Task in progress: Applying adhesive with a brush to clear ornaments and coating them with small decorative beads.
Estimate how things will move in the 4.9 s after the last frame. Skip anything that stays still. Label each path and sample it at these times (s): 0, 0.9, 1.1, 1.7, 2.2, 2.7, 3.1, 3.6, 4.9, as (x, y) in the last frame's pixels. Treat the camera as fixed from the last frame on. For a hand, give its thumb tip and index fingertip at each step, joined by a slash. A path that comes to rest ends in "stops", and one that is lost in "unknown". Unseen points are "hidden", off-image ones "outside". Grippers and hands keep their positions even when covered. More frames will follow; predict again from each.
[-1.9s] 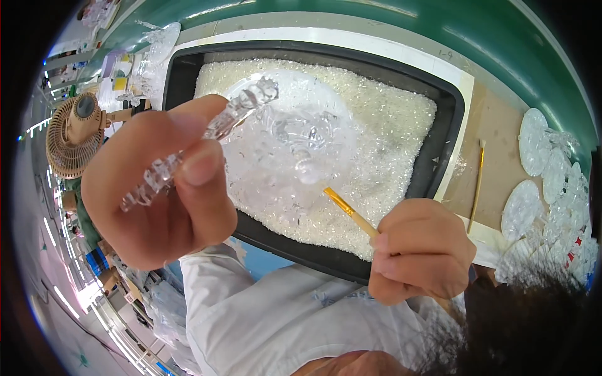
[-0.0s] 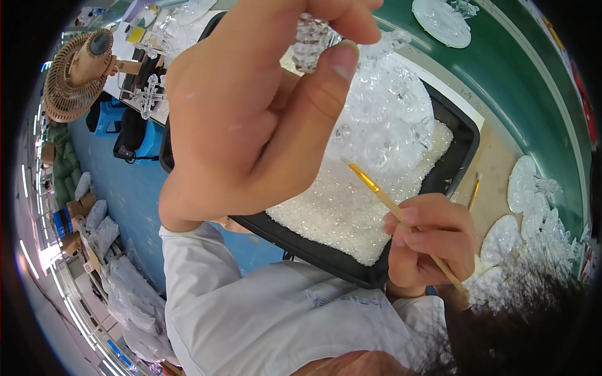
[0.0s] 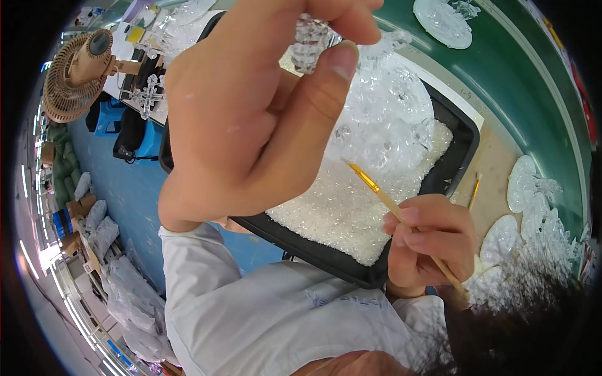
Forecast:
thin wooden brush with gold ferrule: (406, 224) (391, 232) (387, 235) (389, 238) (423, 259) (475, 300) (490, 284) (488, 277) (390, 131)
clear cross ornament with round base: (362, 99) (390, 103) (397, 111) (379, 102) (393, 59) (530, 66) (584, 145) hidden hidden
clear cross ornament with round base: (445, 21) (445, 21) (445, 21) (445, 21) (445, 21) (445, 21) (579, 188) hidden (211, 166)
left hand: (334, 50)/(333, 28) (325, 27)/(325, 10) (312, 28)/(313, 11) (342, 38)/(344, 19) outside outside (549, 103)/(540, 80) unknown
right hand: (395, 220)/(406, 228) (368, 229)/(381, 228) (370, 222)/(377, 224) (381, 223)/(389, 237) (401, 259)/(423, 272) (470, 297)/(476, 299) (483, 290)/(485, 285) (485, 269)/(485, 260) (385, 138)/(382, 135)

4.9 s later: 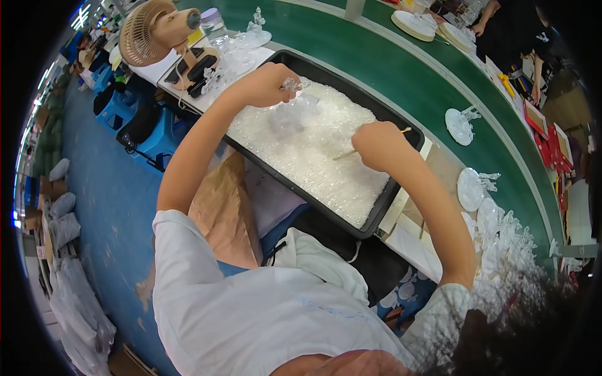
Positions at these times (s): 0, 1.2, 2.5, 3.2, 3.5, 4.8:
thin wooden brush with gold ferrule: (373, 144) (385, 146) (371, 109) (373, 172) (369, 167) (365, 161)
clear cross ornament with round base: (292, 107) (308, 128) (332, 129) (335, 131) (330, 128) (305, 129)
left hand: (292, 94)/(296, 87) (325, 104)/(317, 104) (314, 93)/(301, 96) (322, 89)/(321, 106) (331, 105)/(341, 106) (312, 66)/(320, 39)
right hand: (369, 147)/(367, 147) (378, 146)/(377, 140) (355, 123)/(354, 108) (372, 158)/(377, 148) (372, 154)/(376, 148) (358, 144)/(367, 131)

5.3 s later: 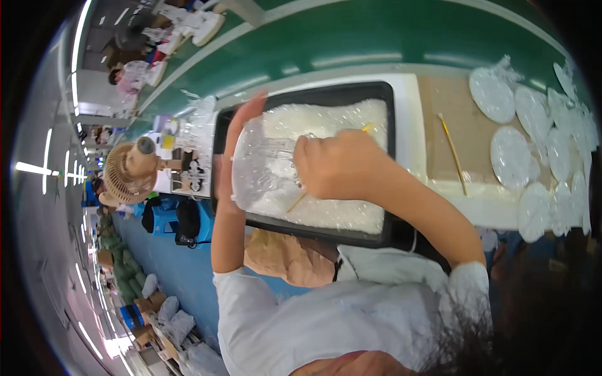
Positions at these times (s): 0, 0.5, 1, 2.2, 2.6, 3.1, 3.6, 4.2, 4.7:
thin wooden brush with gold ferrule: (329, 168) (348, 157) (331, 101) (370, 146) (366, 169) (360, 161) (361, 151) (352, 151) (351, 157)
clear cross ornament with round base: (270, 164) (283, 160) (304, 126) (306, 116) (306, 122) (303, 120) (304, 120) (302, 123) (301, 124)
left hand: (212, 145)/(228, 100) (193, 163)/(198, 116) (300, 124)/(300, 100) (299, 127)/(284, 113) (293, 133)/(278, 120) (289, 132)/(276, 122) (292, 131)/(283, 112) (296, 127)/(280, 114) (295, 126)/(278, 115)
right hand: (323, 156)/(314, 139) (332, 158)/(338, 155) (331, 101)/(332, 97) (353, 152)/(365, 138) (354, 167)/(350, 159) (355, 166)/(350, 155) (344, 154)/(342, 136) (346, 145)/(340, 138) (344, 163)/(338, 143)

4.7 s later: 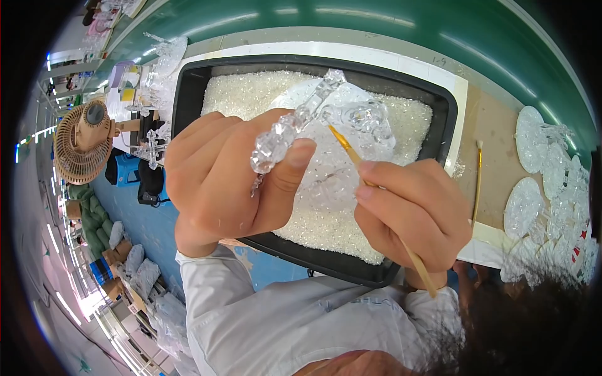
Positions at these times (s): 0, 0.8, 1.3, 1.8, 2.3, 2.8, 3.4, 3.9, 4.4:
thin wooden brush with gold ferrule: (384, 205) (391, 214) (390, 215) (393, 211) (396, 216) (393, 221) (395, 226) (403, 237) (414, 242)
clear cross ornament with round base: (320, 138) (320, 136) (313, 138) (313, 133) (309, 136) stops
left hand: (307, 135)/(280, 113) (303, 136)/(280, 117) (295, 132)/(271, 115) (291, 129)/(270, 114) (283, 125)/(263, 117) (282, 127)/(261, 115) (278, 127)/(254, 113) stops
right hand: (366, 199)/(374, 185) (370, 202)/(383, 198) (368, 201)/(383, 196) (377, 192)/(385, 197) (370, 202)/(386, 198) (368, 205)/(384, 203) (366, 218)/(388, 219) (377, 230)/(393, 235) (378, 235)/(402, 231)

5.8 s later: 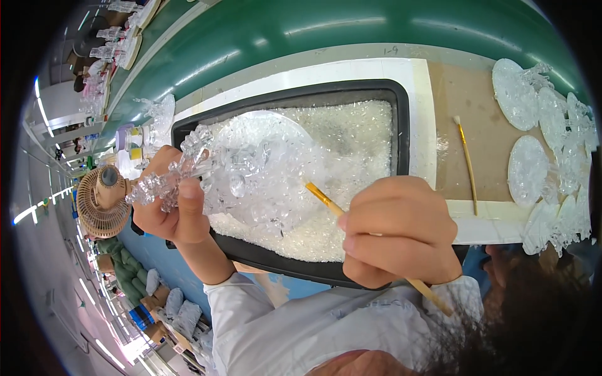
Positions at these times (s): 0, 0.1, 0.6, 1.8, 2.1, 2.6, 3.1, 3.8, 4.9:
thin wooden brush with gold ferrule: (372, 241) (373, 243) (372, 247) (382, 251) (383, 243) (380, 245) (375, 247) (404, 227) (319, 241)
clear cross ornament with round base: (240, 171) (238, 172) (235, 178) (237, 210) (241, 211) (238, 210) (248, 216) (225, 158) (231, 170)
left hand: (190, 181)/(185, 169) (187, 184)/(182, 169) (184, 195)/(184, 182) (221, 227)/(198, 198) (225, 229)/(204, 197) (224, 250)/(216, 207) (247, 263)/(240, 220) (202, 139)/(185, 112) (201, 148)/(175, 111)
right hand: (350, 239)/(361, 238) (352, 240)/(364, 241) (351, 252)/(363, 248) (354, 281)/(378, 259) (358, 274)/(379, 249) (357, 282)/(375, 255) (352, 283)/(364, 256) (411, 257)/(444, 245) (326, 247)/(306, 249)

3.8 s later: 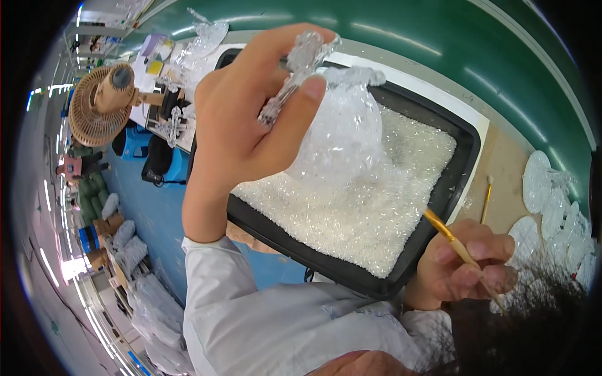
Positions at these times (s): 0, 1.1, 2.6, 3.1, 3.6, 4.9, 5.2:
thin wooden brush with gold ferrule: (461, 252) (376, 239) (362, 252) (361, 253) (414, 274) (446, 241) (439, 232)
clear cross ornament with round base: (325, 113) (333, 130) (336, 139) (348, 147) (348, 131) (377, 201) (374, 202)
left hand: (304, 78)/(311, 38) (307, 87)/(303, 28) (311, 90)/(292, 39) (337, 101)/(323, 48) (322, 113)/(321, 63) (343, 279)/(355, 217) (343, 275)/(357, 218)
right hand: (461, 277)/(486, 274) (367, 246)/(374, 245) (352, 251)/(364, 254) (341, 245)/(357, 244) (390, 281)/(425, 287) (419, 263)/(447, 255) (419, 260)/(436, 242)

